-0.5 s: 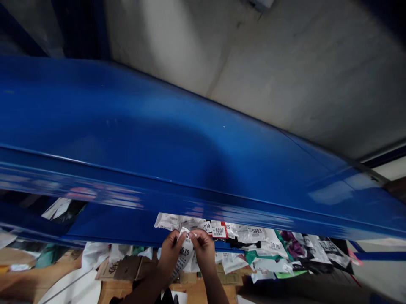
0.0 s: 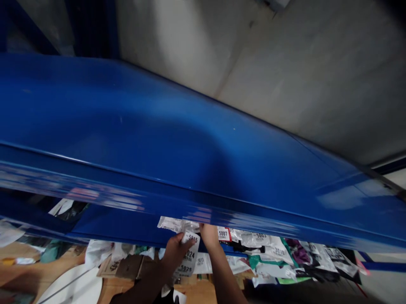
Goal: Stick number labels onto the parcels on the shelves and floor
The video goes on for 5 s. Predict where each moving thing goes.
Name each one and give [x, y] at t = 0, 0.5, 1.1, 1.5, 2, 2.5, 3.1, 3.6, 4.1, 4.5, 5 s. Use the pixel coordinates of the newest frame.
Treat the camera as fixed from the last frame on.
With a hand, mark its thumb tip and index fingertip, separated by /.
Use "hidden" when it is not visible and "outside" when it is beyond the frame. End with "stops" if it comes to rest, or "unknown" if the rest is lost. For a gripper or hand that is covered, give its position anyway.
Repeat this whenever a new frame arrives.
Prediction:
long strip of number labels: [187, 263] [178, 257] [179, 257] [175, 259] [159, 256] [168, 254] outside outside outside outside outside
number label 5015: [191, 239] [183, 233] [183, 232] hidden hidden hidden [182, 224] stops
left hand: [196, 239]/[192, 243] [182, 230]/[182, 241] [182, 230]/[181, 239] [178, 232]/[175, 241] [171, 236]/[169, 240] [181, 227]/[176, 229] unknown
right hand: [197, 215]/[195, 217] [193, 224]/[192, 223] [186, 226]/[184, 233] [183, 231]/[182, 237] [178, 216]/[176, 214] [181, 215]/[181, 216] [185, 238]/[183, 228] outside outside outside [190, 256]/[187, 253]

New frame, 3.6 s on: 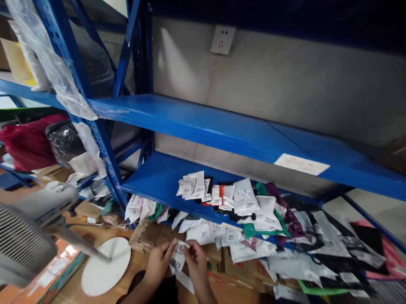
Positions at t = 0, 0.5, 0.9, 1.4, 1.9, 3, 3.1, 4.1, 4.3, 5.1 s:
long strip of number labels: [178, 260] [178, 286] [174, 257] [171, 259] [163, 257] [150, 251] [149, 250] [155, 254] [155, 255] [168, 227]
left hand: [180, 240]/[175, 253] [181, 274]/[182, 275] [172, 242]/[173, 252] [185, 237]/[188, 236] [175, 227]/[178, 230] [163, 221]/[165, 220] [162, 220]/[165, 219] [164, 218]/[166, 217] [166, 217]/[167, 216] unknown
right hand: [183, 244]/[182, 247] [185, 274]/[182, 273] [176, 244]/[177, 249] [195, 224]/[193, 221] [189, 219]/[191, 212] [170, 210]/[169, 205] [167, 209]/[166, 204] [162, 211]/[161, 203] [164, 208]/[165, 204] [166, 207]/[168, 208]

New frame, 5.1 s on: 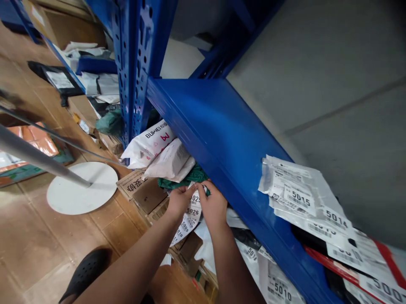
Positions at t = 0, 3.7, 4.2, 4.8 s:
long strip of number labels: [188, 221] [162, 217] [154, 206] [159, 202]
number label 5026: hidden [180, 201] [174, 192] [171, 195]

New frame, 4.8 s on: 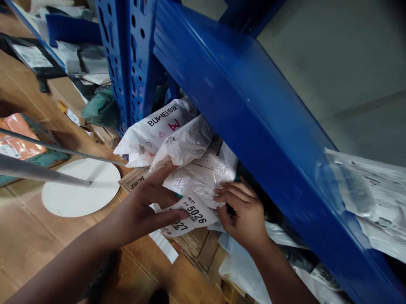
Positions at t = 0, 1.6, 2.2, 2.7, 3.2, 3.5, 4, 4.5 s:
long strip of number labels: [180, 225] [197, 228] [153, 221] [169, 212] [134, 234] [115, 185] [121, 196] [126, 207]
number label 5026: [195, 213] [213, 190] hidden hidden hidden [209, 189] stops
number label 5008: hidden hidden hidden hidden [124, 249] [112, 168] hidden hidden
pale pink plastic mailer: [193, 160] [185, 158] stops
left hand: [186, 212]/[189, 211] [214, 197]/[202, 203] [167, 186]/[164, 184] [184, 173]/[176, 186] [136, 191]/[133, 210] [110, 133]/[114, 144] unknown
right hand: [223, 200]/[215, 203] [211, 184]/[207, 186] [190, 178]/[176, 179] [182, 170]/[178, 170] [189, 165]/[183, 153] [135, 133]/[129, 139] [129, 134]/[131, 134] [133, 132]/[131, 133]

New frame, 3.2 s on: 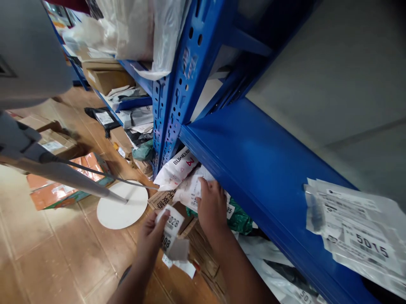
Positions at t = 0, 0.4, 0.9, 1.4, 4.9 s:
long strip of number labels: [170, 235] [158, 204] [160, 212] [163, 219] hidden
number label 5008: [166, 242] [157, 194] hidden hidden hidden
left hand: [172, 209]/[168, 221] [158, 175]/[157, 178] unknown
right hand: [202, 191]/[197, 182] [167, 170]/[163, 173] [163, 169]/[164, 169] [166, 168]/[164, 168] unknown

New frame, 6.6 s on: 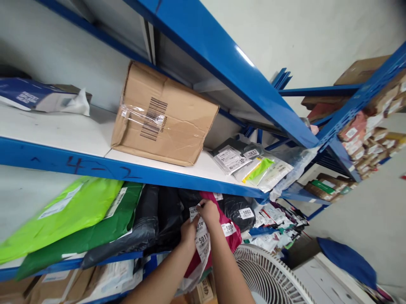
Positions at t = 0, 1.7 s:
long strip of number labels: [202, 243] [180, 257]
left hand: [200, 211]/[200, 217] [176, 219]/[177, 224]
right hand: [198, 206]/[197, 206] [176, 212]/[171, 213]

